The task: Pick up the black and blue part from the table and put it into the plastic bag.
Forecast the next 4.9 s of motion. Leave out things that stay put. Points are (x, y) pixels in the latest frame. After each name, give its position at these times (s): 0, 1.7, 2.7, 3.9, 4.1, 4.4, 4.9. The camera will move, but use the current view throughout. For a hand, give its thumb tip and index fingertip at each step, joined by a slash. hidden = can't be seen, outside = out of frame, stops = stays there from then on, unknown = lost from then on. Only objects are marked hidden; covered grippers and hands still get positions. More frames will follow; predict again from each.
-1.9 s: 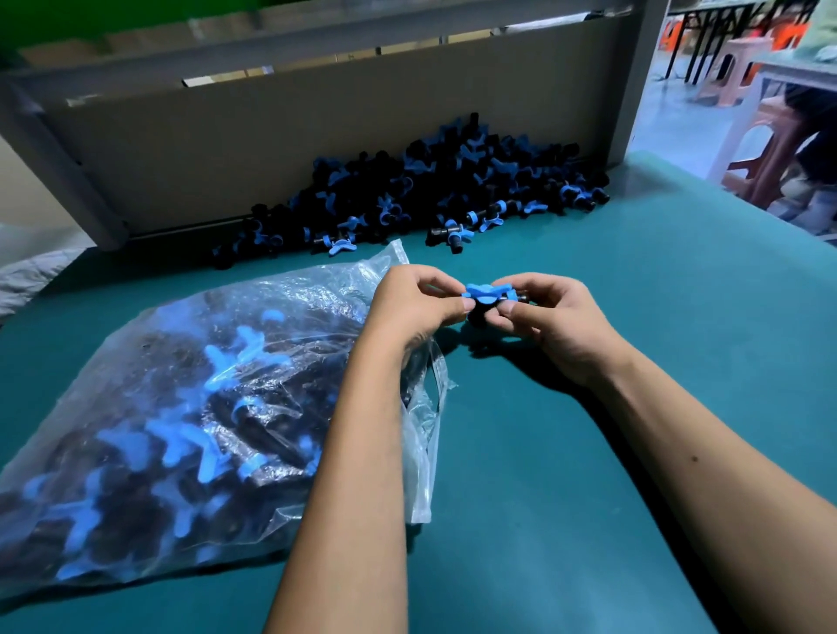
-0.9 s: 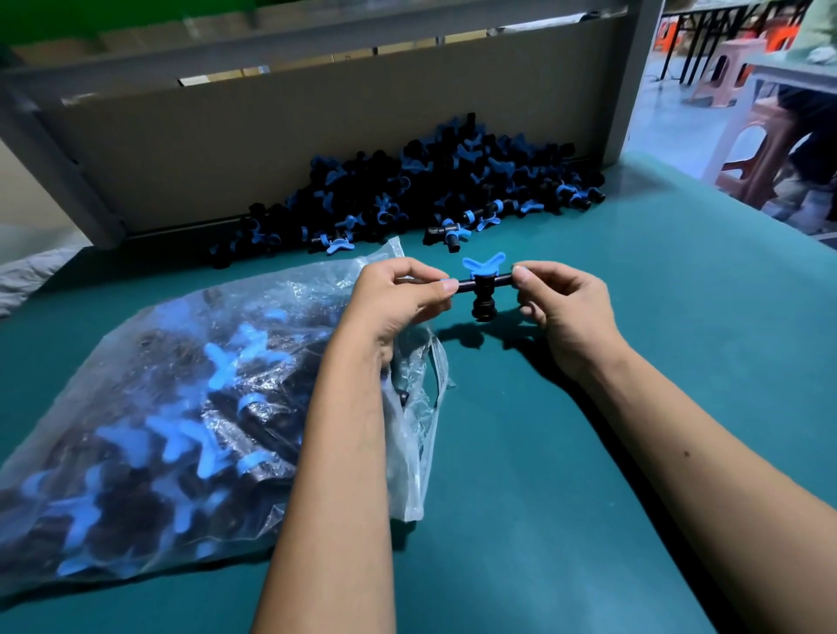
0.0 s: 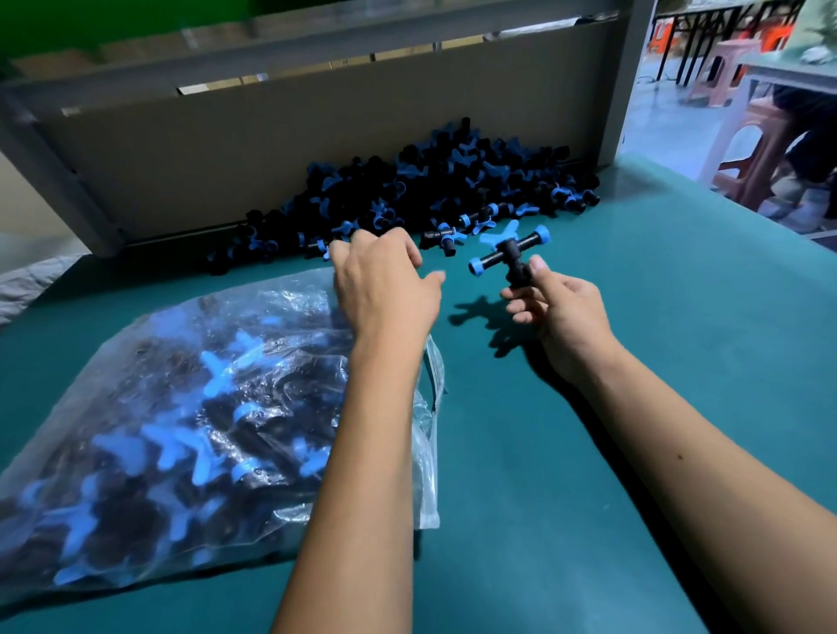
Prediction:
black and blue valve part: (443, 239) (443, 239) (482, 300) (485, 292) (481, 293) (489, 282) (514, 256)
left hand: (442, 265)/(416, 261) (400, 308)/(434, 289) (462, 273)/(455, 292) (467, 298)/(470, 292) (466, 299)/(468, 295) (452, 291)/(457, 289) (449, 255)/(442, 262)
right hand: (530, 262)/(512, 285) (439, 280)/(435, 264) (507, 290)/(522, 274) (510, 282)/(519, 275) (495, 287)/(505, 282) (518, 272)/(530, 269) (519, 274)/(517, 270)

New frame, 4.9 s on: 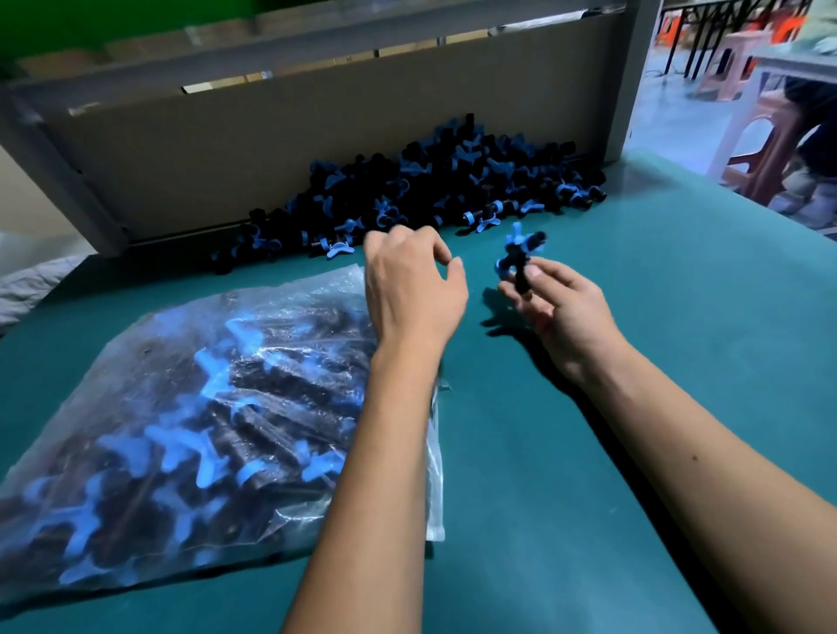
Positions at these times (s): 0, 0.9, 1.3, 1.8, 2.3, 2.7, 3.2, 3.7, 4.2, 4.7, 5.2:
clear plastic bag of parts: (220, 434) (203, 436) (217, 431) stops
black and blue valve part: (483, 218) (483, 218) (483, 218) (483, 218) (485, 248) (488, 275) (491, 283) (486, 280) (480, 285) (479, 275) (523, 249)
left hand: (453, 253)/(446, 260) (343, 263)/(369, 192) (362, 262)/(411, 212) (430, 297)/(440, 271) (428, 298)/(437, 281) (439, 297)/(444, 264) (478, 301)/(470, 281) (463, 286)/(459, 277) (469, 291)/(467, 283) (465, 274)/(460, 285) (402, 313)/(398, 258)
right hand: (524, 272)/(522, 268) (361, 352)/(361, 344) unknown

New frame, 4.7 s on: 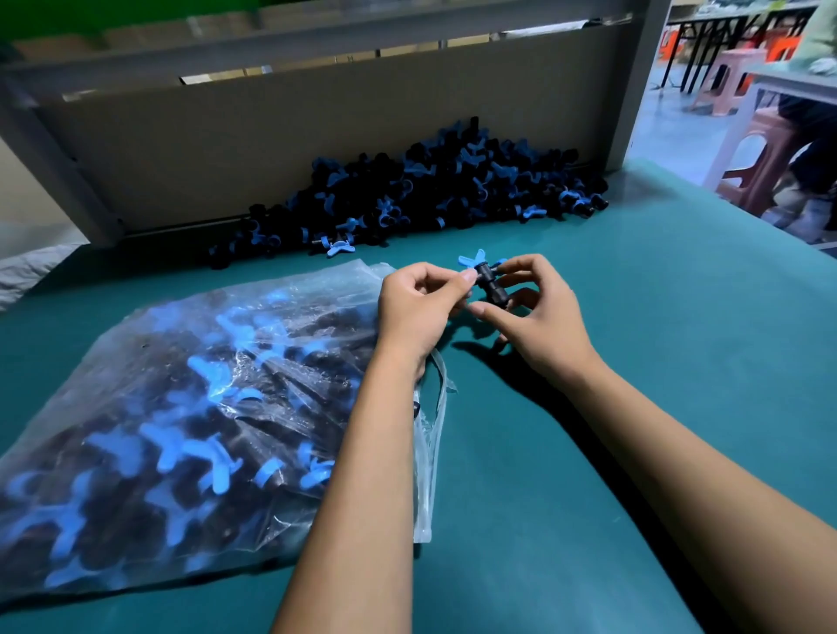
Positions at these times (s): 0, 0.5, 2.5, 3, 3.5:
clear plastic bag of parts: (216, 429) (216, 429) (224, 431) (198, 426) (209, 425)
black and blue valve part: (484, 278) (528, 254) hidden hidden hidden
left hand: (470, 278)/(464, 288) (404, 315)/(401, 259) (373, 267)/(409, 203) (349, 230)/(351, 168) (384, 265)/(428, 222)
right hand: (474, 304)/(501, 278) (544, 260)/(520, 269) (383, 354)/(395, 344) unknown

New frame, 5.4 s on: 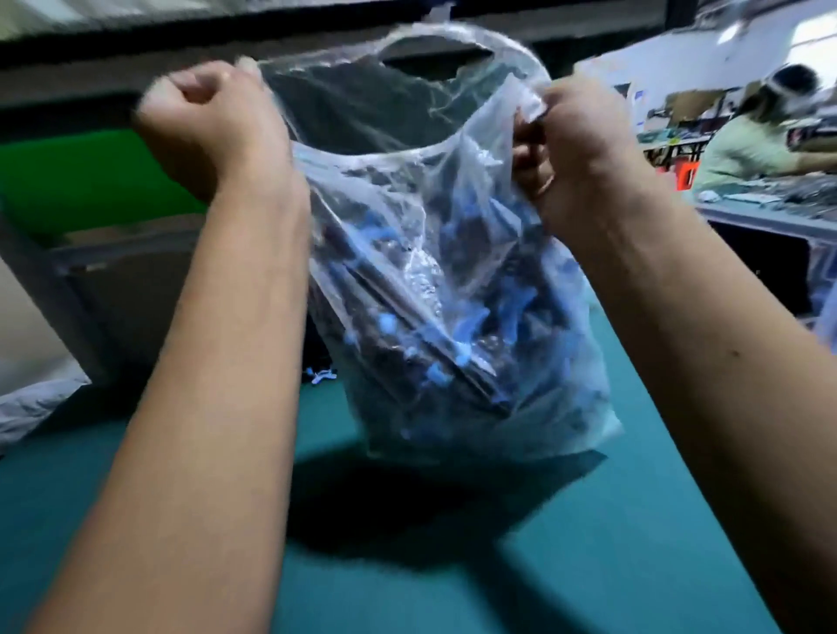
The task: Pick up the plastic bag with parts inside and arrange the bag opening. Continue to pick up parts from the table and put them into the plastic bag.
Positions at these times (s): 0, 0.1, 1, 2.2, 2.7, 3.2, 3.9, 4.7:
clear plastic bag of parts: (451, 281) (470, 312) (448, 334) (388, 352) (55, 409) (264, 519) (250, 485) (272, 469)
left hand: (254, 98)/(245, 98) (308, 139)/(299, 155) (286, 204)/(285, 184) unknown
right hand: (516, 120)/(526, 110) (511, 171)/(510, 166) (498, 168)/(497, 145) (469, 117)/(515, 152) (307, 183)/(328, 204) (405, 342)/(409, 345) (415, 368)/(419, 375) (487, 352)/(479, 339)

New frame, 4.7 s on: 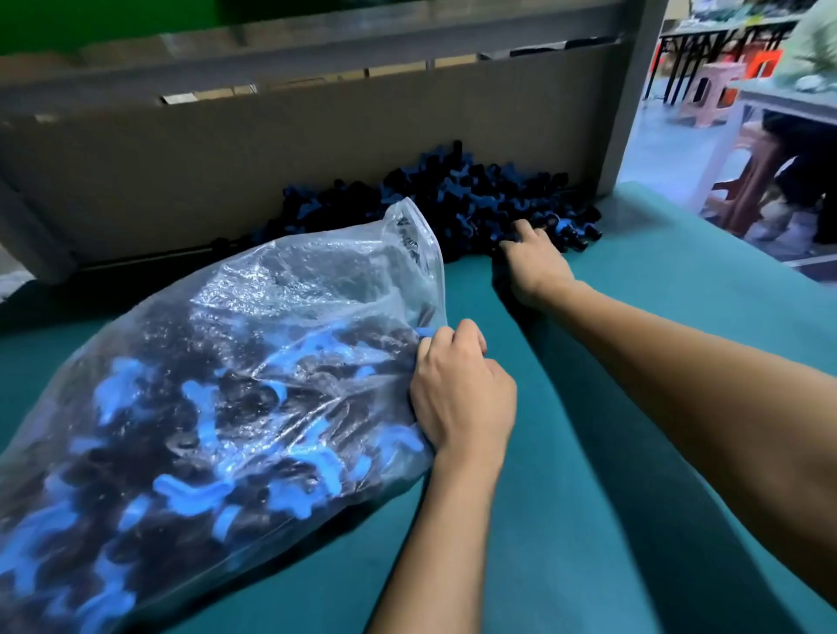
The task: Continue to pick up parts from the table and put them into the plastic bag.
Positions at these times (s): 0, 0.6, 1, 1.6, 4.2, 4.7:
clear plastic bag of parts: (222, 418) (212, 428) (212, 428) (212, 428) (206, 449) (224, 442)
black and blue valve part: hidden (490, 289) (490, 289) (490, 289) hidden (504, 303)
left hand: (473, 363)/(483, 352) (498, 325)/(486, 306) (507, 333)/(475, 313) (487, 324)/(467, 320) (474, 340)/(486, 318) (519, 351)/(526, 345)
right hand: (521, 267)/(511, 251) (548, 311)/(544, 315) (529, 331)/(532, 325) (541, 316)/(548, 308) (464, 298)/(455, 264) (520, 298)/(516, 277)

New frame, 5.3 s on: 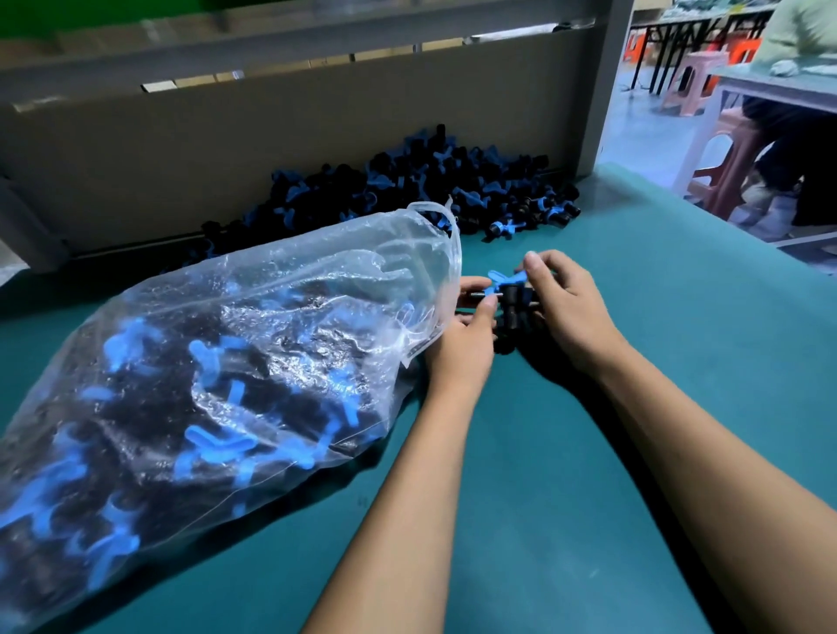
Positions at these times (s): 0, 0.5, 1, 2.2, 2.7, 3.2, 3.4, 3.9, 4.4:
black and blue valve part: (510, 293) (501, 281) (507, 282) (455, 270) hidden hidden hidden hidden hidden
black and blue valve part: (504, 229) (504, 229) (504, 229) (504, 229) (504, 229) (505, 237) (505, 241) (506, 251) (509, 292)
left hand: (487, 301)/(486, 289) (468, 291)/(475, 291) (472, 289)/(476, 292) (518, 333)/(505, 341) unknown
right hand: (526, 258)/(520, 284) (532, 272)/(531, 264) (535, 270)/(547, 262) (459, 255)/(453, 267) (305, 267)/(323, 275) (483, 259)/(484, 246) (506, 252)/(486, 216) (513, 253)/(513, 251) (527, 264)/(517, 283)

